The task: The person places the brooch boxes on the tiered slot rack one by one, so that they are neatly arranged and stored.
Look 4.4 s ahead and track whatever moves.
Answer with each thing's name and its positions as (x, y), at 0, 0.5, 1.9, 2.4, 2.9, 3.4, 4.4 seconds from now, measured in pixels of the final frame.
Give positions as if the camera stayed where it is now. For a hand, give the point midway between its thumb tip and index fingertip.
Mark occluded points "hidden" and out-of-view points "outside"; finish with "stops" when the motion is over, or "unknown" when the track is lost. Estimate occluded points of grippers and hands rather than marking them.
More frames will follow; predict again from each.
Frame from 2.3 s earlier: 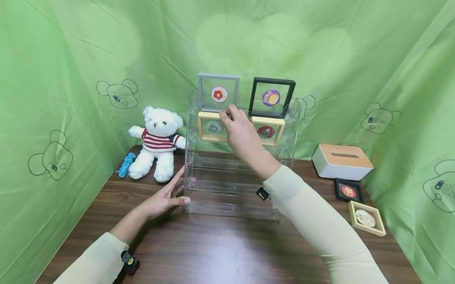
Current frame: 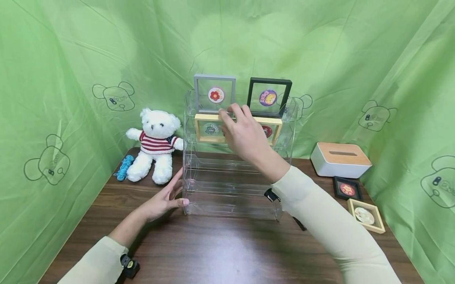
small cream frame box with purple brooch: hidden (289, 187) (289, 187) (290, 187) (292, 186) (303, 179) (283, 153)
right hand: (219, 118) (243, 119) (293, 176) (291, 180) (294, 179) (306, 172) (293, 147)

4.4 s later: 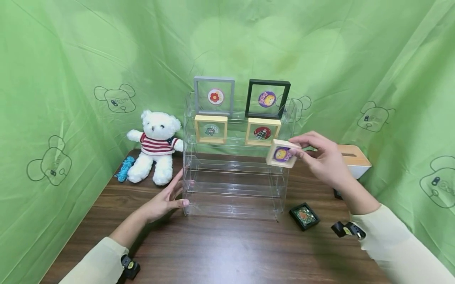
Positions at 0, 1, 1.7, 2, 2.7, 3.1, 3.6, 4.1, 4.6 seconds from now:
small cream frame box with purple brooch: (282, 154) (258, 161) stops
small black frame box with orange-green brooch: (304, 216) (304, 216) (304, 216) (304, 216) (304, 216) (303, 217) (303, 216) (304, 210) (307, 192)
right hand: (291, 148) (262, 156) (272, 154) (285, 159) (302, 194) (300, 207) (301, 208) (305, 202) (312, 186)

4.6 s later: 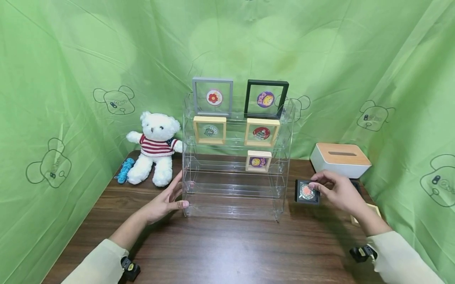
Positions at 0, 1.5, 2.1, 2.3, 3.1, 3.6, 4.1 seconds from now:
small black frame box with orange-green brooch: (307, 192) (223, 154) (215, 159) stops
right hand: (312, 185) (225, 150) (216, 154) (215, 154) (239, 151) (287, 159) (321, 180)

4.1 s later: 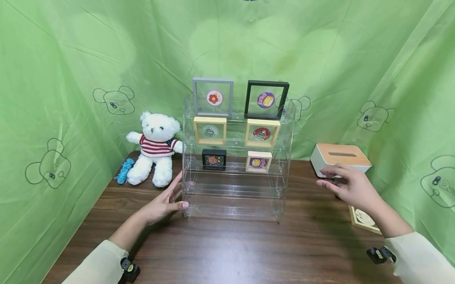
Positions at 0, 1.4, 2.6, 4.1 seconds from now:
yellow frame box with white brooch: (365, 219) (362, 217) (345, 208) (274, 174)
right hand: (321, 180) (369, 209) (356, 200) (289, 170)

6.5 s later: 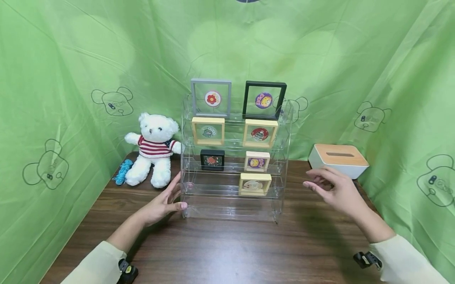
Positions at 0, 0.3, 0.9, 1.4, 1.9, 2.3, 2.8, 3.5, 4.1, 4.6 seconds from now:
black frame box with red and gold brooch: hidden hidden (347, 191) (344, 191) (343, 192) (342, 194) (343, 194) (343, 196) (329, 183) (313, 172)
right hand: (308, 182) (332, 181) (361, 185) (354, 186) (355, 187) (353, 188) (357, 188) (353, 188) (341, 176) (327, 163)

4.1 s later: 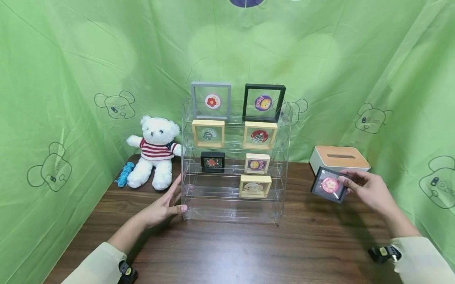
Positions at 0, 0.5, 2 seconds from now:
black frame box with red and gold brooch: (330, 185) (313, 173) (221, 172)
right hand: (342, 177) (327, 165) (227, 166)

